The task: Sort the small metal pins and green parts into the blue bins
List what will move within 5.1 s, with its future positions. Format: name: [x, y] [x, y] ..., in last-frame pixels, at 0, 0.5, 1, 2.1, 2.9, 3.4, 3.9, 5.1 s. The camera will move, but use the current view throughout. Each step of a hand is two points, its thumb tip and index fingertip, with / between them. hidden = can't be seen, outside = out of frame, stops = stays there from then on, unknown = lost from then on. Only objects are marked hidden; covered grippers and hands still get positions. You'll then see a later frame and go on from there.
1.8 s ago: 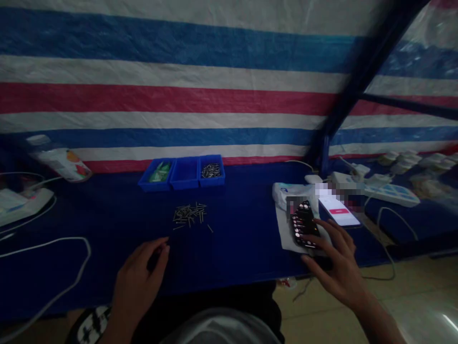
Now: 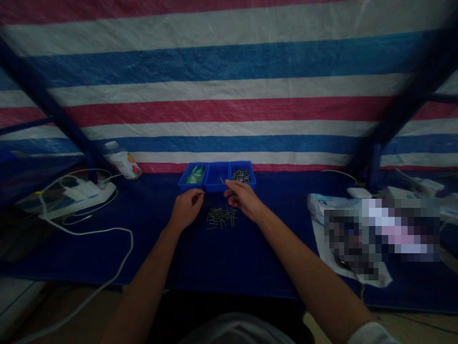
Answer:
small metal pin: hidden hidden hidden hidden [215, 201] [219, 181] hidden hidden
left hand: [203, 195]/[205, 194] [214, 209]/[215, 206] [216, 205]/[214, 210] [211, 207]/[213, 209] [211, 199]/[211, 207] [207, 196]/[208, 199] [212, 208]/[212, 210] [206, 200]/[212, 203]
right hand: [226, 182]/[225, 188] [219, 209]/[218, 208] [215, 201]/[218, 204] [221, 209]/[218, 207] [220, 199]/[217, 201] [224, 185]/[220, 188] [216, 211]/[215, 210] [226, 190]/[218, 187]

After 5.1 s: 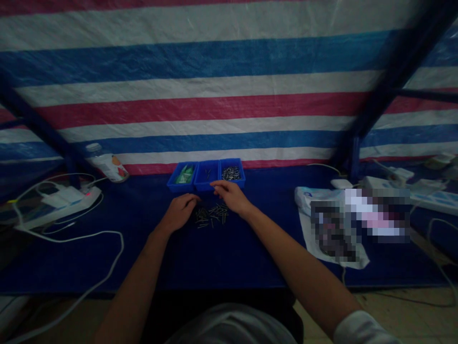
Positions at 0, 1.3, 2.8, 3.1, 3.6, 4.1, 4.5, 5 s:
left hand: [196, 199]/[202, 202] [199, 212]/[204, 209] [194, 212]/[203, 206] [195, 209]/[203, 205] [195, 209]/[203, 205] [197, 211]/[204, 207] stops
right hand: [215, 188]/[208, 185] [213, 204]/[211, 205] [211, 190]/[211, 193] [211, 192]/[210, 193] [208, 198]/[206, 197] [207, 202]/[204, 200] [206, 208]/[204, 206] [206, 207]/[204, 205]

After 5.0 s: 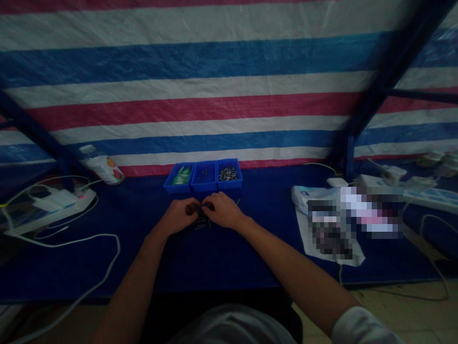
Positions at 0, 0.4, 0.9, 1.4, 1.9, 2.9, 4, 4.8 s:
left hand: [196, 212]/[201, 209] [197, 213]/[200, 213] [196, 212]/[198, 212] [198, 207]/[200, 206] [200, 211]/[202, 209] [199, 202]/[195, 194] [193, 196]/[192, 195] [200, 206]/[201, 205]
right hand: [203, 207]/[201, 206] [203, 207]/[202, 206] [203, 207]/[202, 206] [203, 208]/[201, 205] [203, 210]/[202, 209] [204, 203]/[193, 197] [212, 181]/[209, 187] [219, 203]/[212, 201]

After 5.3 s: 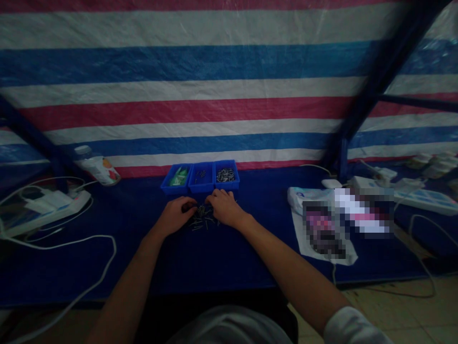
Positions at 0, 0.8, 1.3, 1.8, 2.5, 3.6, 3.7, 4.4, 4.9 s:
right hand: [216, 204]/[206, 203] [208, 185]/[209, 195] [214, 190]/[213, 193] [217, 203]/[211, 204] [223, 200]/[223, 199] [224, 202]/[222, 198] [220, 203]/[218, 200] [217, 205]/[212, 201] [207, 200]/[209, 200]

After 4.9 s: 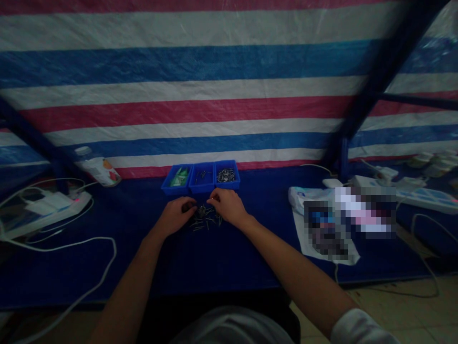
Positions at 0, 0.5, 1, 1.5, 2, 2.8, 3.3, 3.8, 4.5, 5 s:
small metal pin: [208, 201] [208, 187] hidden hidden hidden hidden hidden hidden hidden hidden
left hand: [196, 206]/[197, 204] [197, 206]/[198, 203] [197, 206]/[197, 204] [196, 205]/[197, 203] [196, 205]/[197, 203] [194, 192]/[193, 194] [193, 181]/[193, 179] [194, 191]/[196, 189] [194, 193]/[195, 192] [199, 206]/[203, 204]
right hand: [208, 200]/[210, 200] [212, 192]/[205, 186] [205, 194]/[202, 192] [208, 190]/[212, 200] [215, 203]/[212, 199] [218, 200]/[216, 201] [217, 199]/[217, 201] [210, 196]/[205, 195] [214, 195]/[213, 197] [221, 208]/[216, 205]

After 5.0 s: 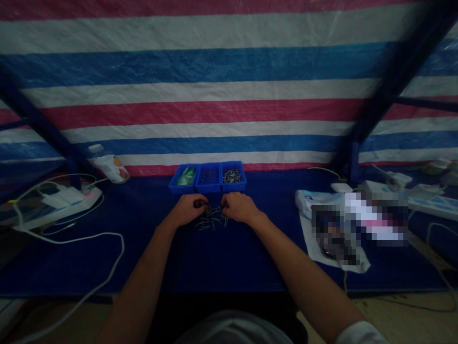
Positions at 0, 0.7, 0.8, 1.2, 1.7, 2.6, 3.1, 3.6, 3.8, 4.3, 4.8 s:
small metal pin: hidden [217, 202] [218, 196] [221, 184] hidden hidden hidden hidden hidden hidden hidden
right hand: [226, 209]/[222, 205] [219, 204]/[215, 202] [218, 200]/[216, 197] [223, 190]/[219, 183] [218, 191]/[214, 190] [215, 186]/[215, 191] [226, 207]/[221, 204] [225, 205]/[220, 205] [226, 204]/[221, 205] [226, 205]/[217, 203] [219, 200]/[213, 201]

